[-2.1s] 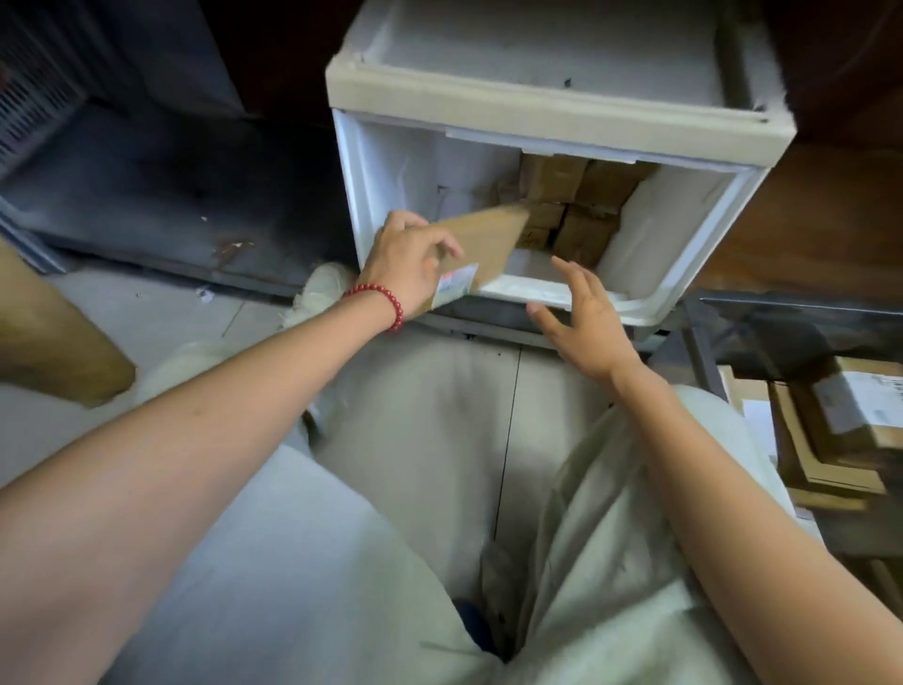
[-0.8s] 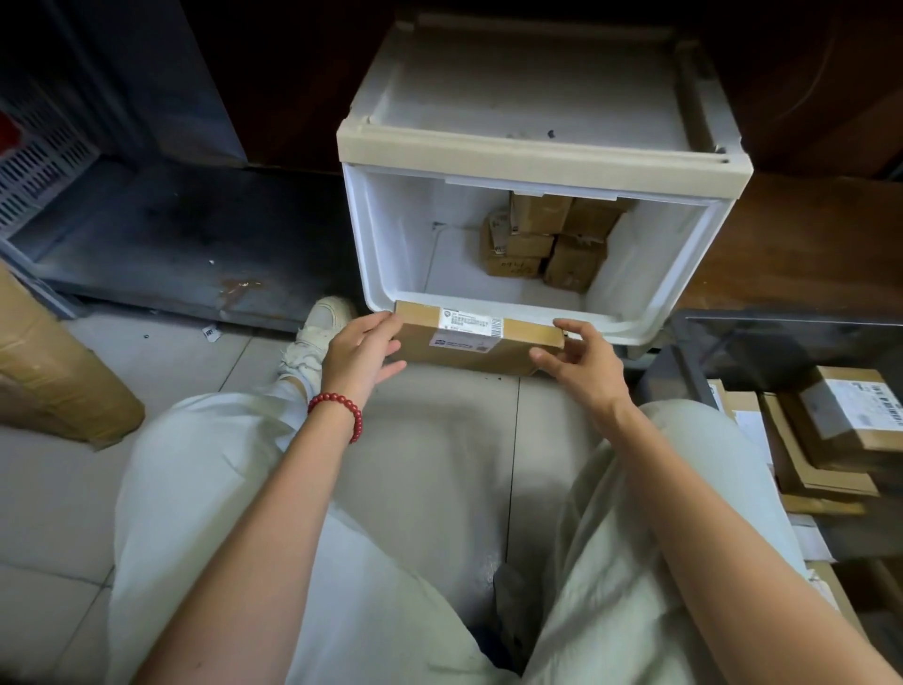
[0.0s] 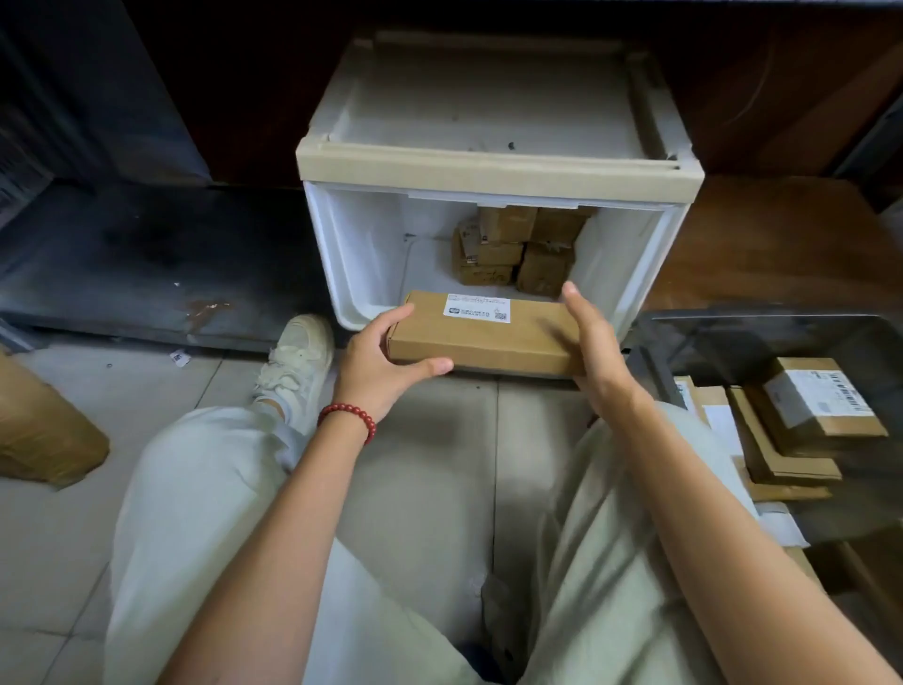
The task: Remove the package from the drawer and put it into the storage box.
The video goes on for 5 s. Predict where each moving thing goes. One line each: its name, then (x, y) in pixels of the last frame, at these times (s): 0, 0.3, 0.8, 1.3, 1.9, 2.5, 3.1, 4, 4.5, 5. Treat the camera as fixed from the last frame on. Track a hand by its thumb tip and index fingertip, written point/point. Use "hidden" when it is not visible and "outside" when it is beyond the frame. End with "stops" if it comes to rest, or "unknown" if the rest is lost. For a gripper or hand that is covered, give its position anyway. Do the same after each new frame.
flat cardboard box with red-marked label: (487, 335) (642, 302) outside (872, 599) (756, 630) (823, 610) stops
taped cardboard box with full-face white label: (506, 223) (506, 223) (506, 223) (506, 223) (506, 223) (506, 223) (506, 223) (506, 223) (503, 220) (485, 237)
left hand: (455, 365)/(420, 305) (572, 299)/(530, 264) (810, 373)/(790, 346) (836, 499)/(828, 467) (756, 437)/(762, 412) (686, 392)/(683, 354) (493, 323)/(479, 286) (469, 285)/(467, 240) (492, 254)/(478, 211) (500, 258)/(455, 225)
right hand: (557, 280)/(555, 292) (676, 318)/(685, 301) outside (861, 570)/(857, 557) (773, 626)/(782, 590) (768, 469)/(806, 448) (559, 322)/(579, 288) (508, 272)/(529, 239) (510, 256)/(526, 223) (501, 296)/(502, 257)

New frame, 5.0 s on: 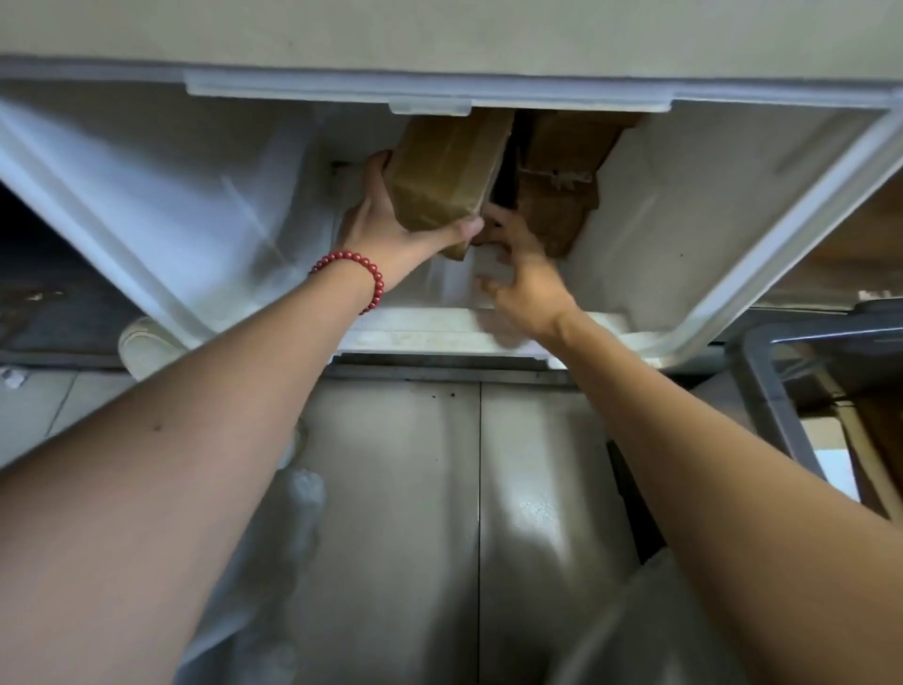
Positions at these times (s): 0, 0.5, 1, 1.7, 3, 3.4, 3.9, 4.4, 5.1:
taped cardboard box with full-face white label: (449, 172) (384, 237) (342, 425) (395, 431) (399, 428) (398, 397) (516, 356) outside (804, 471)
left hand: (477, 217)/(392, 149) (422, 312)/(324, 267) (364, 546)/(285, 423) (240, 516)/(217, 442) (241, 512)/(234, 540) (236, 514)/(250, 476) (509, 525)/(353, 396) outside outside
right hand: (481, 279)/(481, 208) (456, 390)/(442, 304) (438, 558)/(400, 446) (462, 543)/(506, 417) (440, 546)/(479, 426) (434, 551)/(482, 431) (525, 507)/(659, 359) outside outside/(872, 557)

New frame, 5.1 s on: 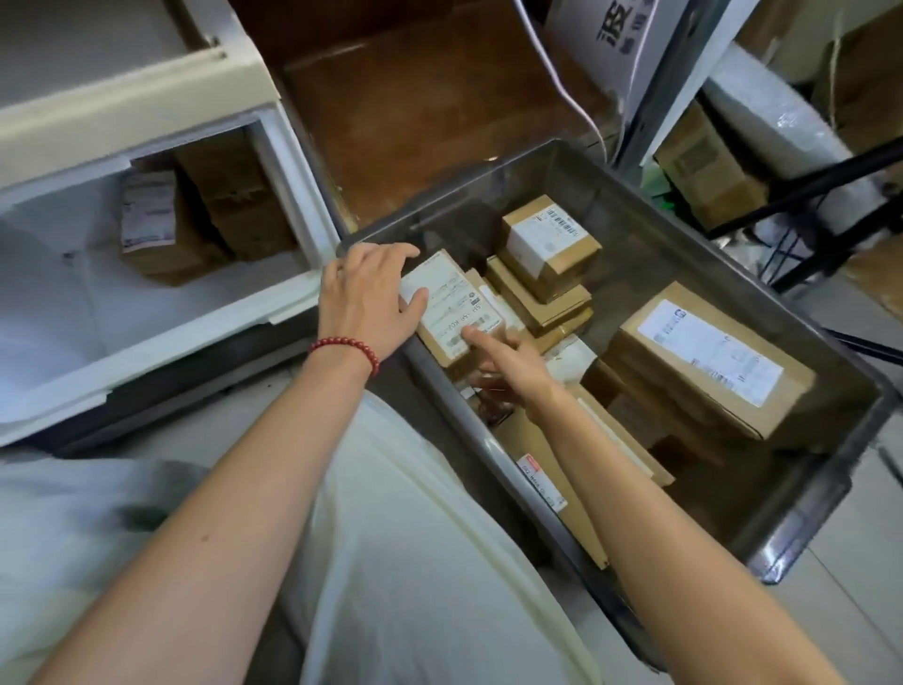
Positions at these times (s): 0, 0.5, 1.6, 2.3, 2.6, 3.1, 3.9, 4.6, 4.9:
taped cardboard box with full-face white label: (451, 308) (430, 297) (434, 288) stops
small oblong cardboard box with barcode label: (155, 219) (155, 219) (155, 219) (155, 219) (152, 220) (141, 241) (82, 306) (113, 402) (113, 400)
left hand: (426, 284)/(414, 245) (346, 310)/(322, 265) (104, 336)/(43, 297) (153, 269)/(104, 235) (168, 274)/(114, 244) (150, 260)/(117, 277) (27, 339)/(26, 335) (10, 451)/outside outside
right hand: (464, 329)/(481, 334) (428, 320)/(482, 284) (167, 323)/(194, 280) (199, 268)/(200, 235) (191, 256)/(185, 220) (190, 262)/(177, 240) (142, 310)/(144, 248) (184, 366)/(169, 329) (159, 402)/(195, 307)

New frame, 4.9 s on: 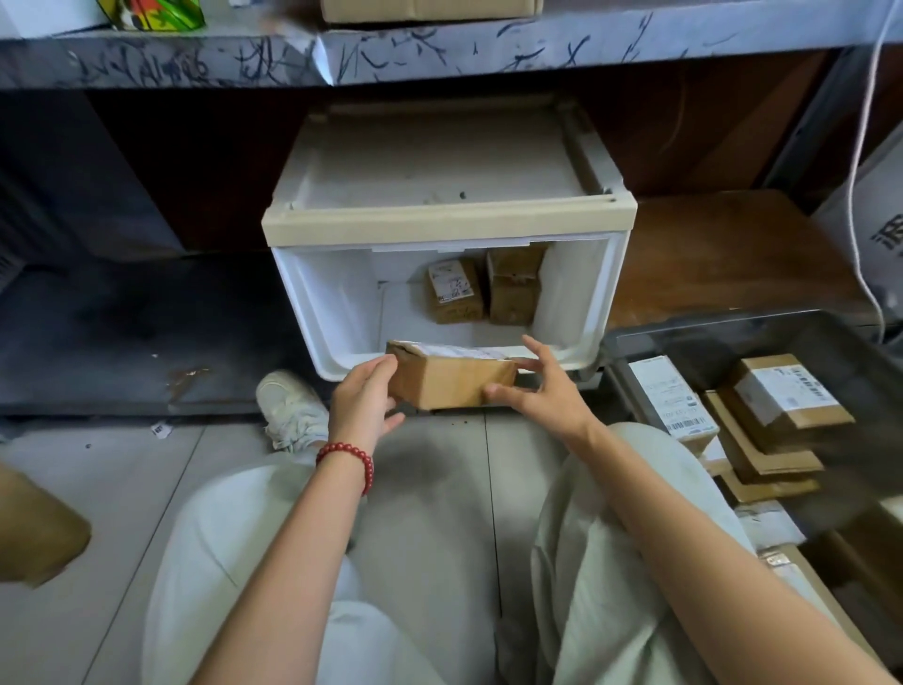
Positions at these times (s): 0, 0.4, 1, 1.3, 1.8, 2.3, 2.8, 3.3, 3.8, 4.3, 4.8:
small oblong cardboard box with barcode label: (451, 376) (429, 373) (431, 381) (429, 378) (449, 367) (545, 324) (789, 375) (810, 411) (747, 411) (724, 411) (722, 409)
left hand: (392, 353)/(392, 354) (373, 363)/(382, 336) (379, 362)/(374, 358) (378, 351)/(367, 356) (429, 370)/(397, 349) (518, 318)/(482, 298) (758, 346)/(728, 306) (795, 387)/(788, 345) (748, 418)/(728, 385) (738, 424)/(714, 392) (690, 370)/(678, 333)
right hand: (486, 388)/(517, 338) (468, 416)/(491, 359) (472, 376)/(488, 373) (478, 364)/(497, 366) (468, 377)/(484, 346) (564, 309)/(588, 290) (838, 374)/(860, 379) (840, 440)/(860, 455) (762, 436)/(789, 460) (741, 436)/(766, 455) (731, 384)/(771, 368)

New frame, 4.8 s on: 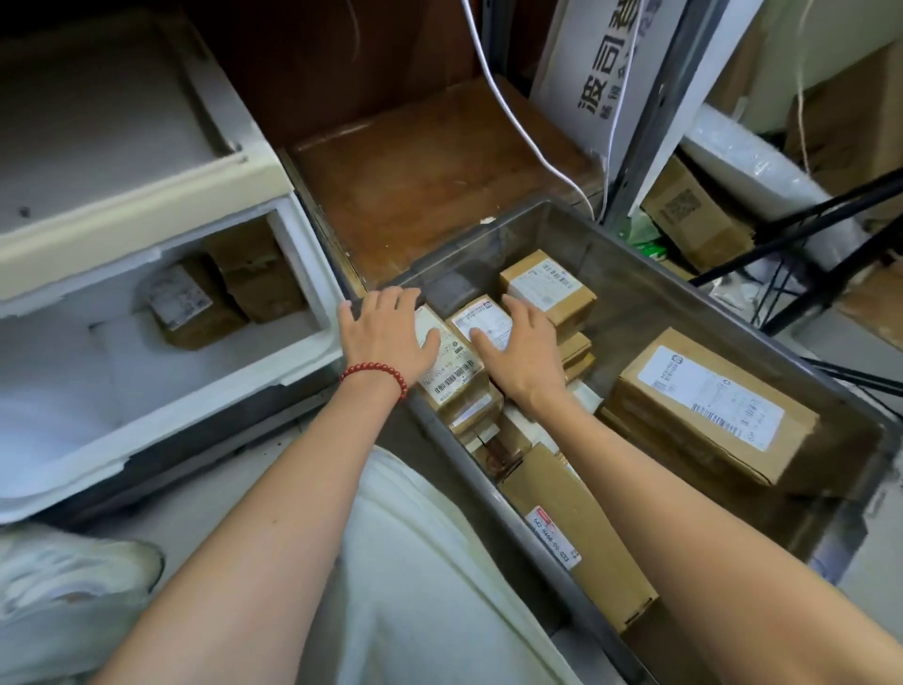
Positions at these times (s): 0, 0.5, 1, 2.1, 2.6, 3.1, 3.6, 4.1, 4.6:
worn cardboard box with handwriting: (190, 304) (190, 304) (190, 304) (175, 324) (155, 339) (141, 362) (144, 457) (140, 441) (104, 425)
left hand: (435, 322)/(415, 284) (194, 410)/(141, 364) (134, 400)/(81, 368) (140, 333)/(131, 351) (127, 335)/(141, 357) (93, 366)/(119, 375) (31, 468)/(68, 462) outside (8, 460)/(4, 457)
right hand: (472, 324)/(506, 289) (282, 369)/(300, 324) (210, 356)/(219, 315) (184, 326)/(198, 325) (166, 328)/(177, 331) (156, 336)/(188, 324) (199, 401)/(206, 422) (215, 387)/(228, 361) (210, 404)/(220, 373)

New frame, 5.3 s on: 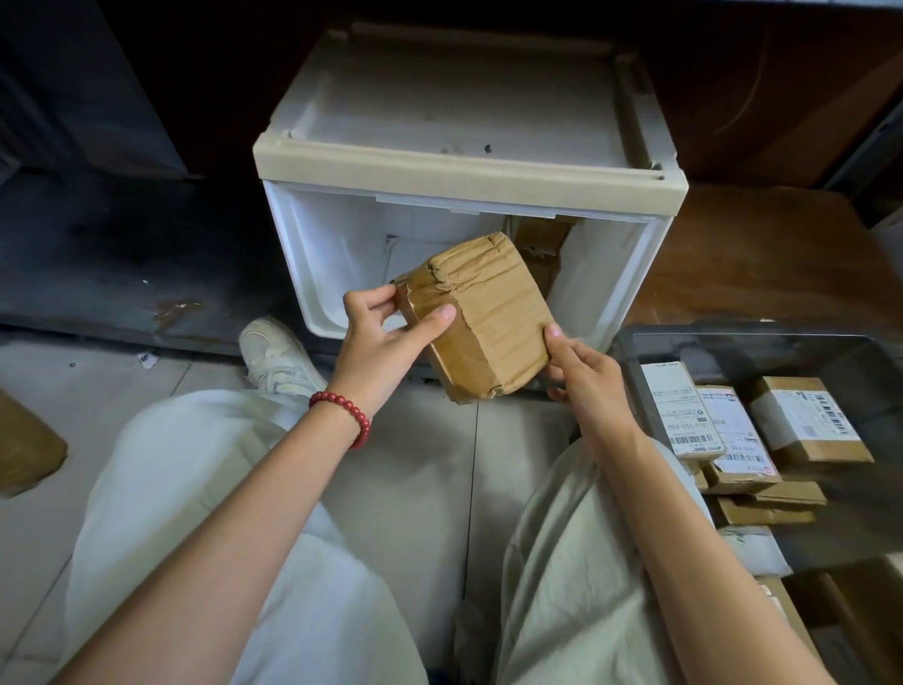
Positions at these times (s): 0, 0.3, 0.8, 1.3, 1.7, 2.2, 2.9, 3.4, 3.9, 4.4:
worn cardboard box with handwriting: (477, 316) (464, 320) (498, 300) (670, 345) (801, 428) (740, 407) (754, 407) stops
brown cardboard box with crumpled edges: (542, 273) (542, 273) (542, 273) (542, 273) (542, 273) (542, 273) (542, 273) (542, 273) (542, 273) (519, 272)
left hand: (456, 307)/(401, 289) (439, 296)/(387, 287) (474, 282)/(426, 258) (680, 323)/(638, 260) (823, 396)/(840, 343) (759, 427)/(744, 402) (616, 360)/(605, 320) (500, 312)/(498, 265) (501, 287)/(508, 245) (507, 283)/(506, 246)
right hand: (547, 324)/(536, 348) (546, 316)/(511, 323) (554, 306)/(570, 284) (700, 378)/(752, 352) (883, 453)/(862, 474) (794, 450)/(767, 454) (673, 389)/(702, 363) (548, 318)/(565, 291) (517, 290)/(545, 262) (506, 283)/(542, 261)

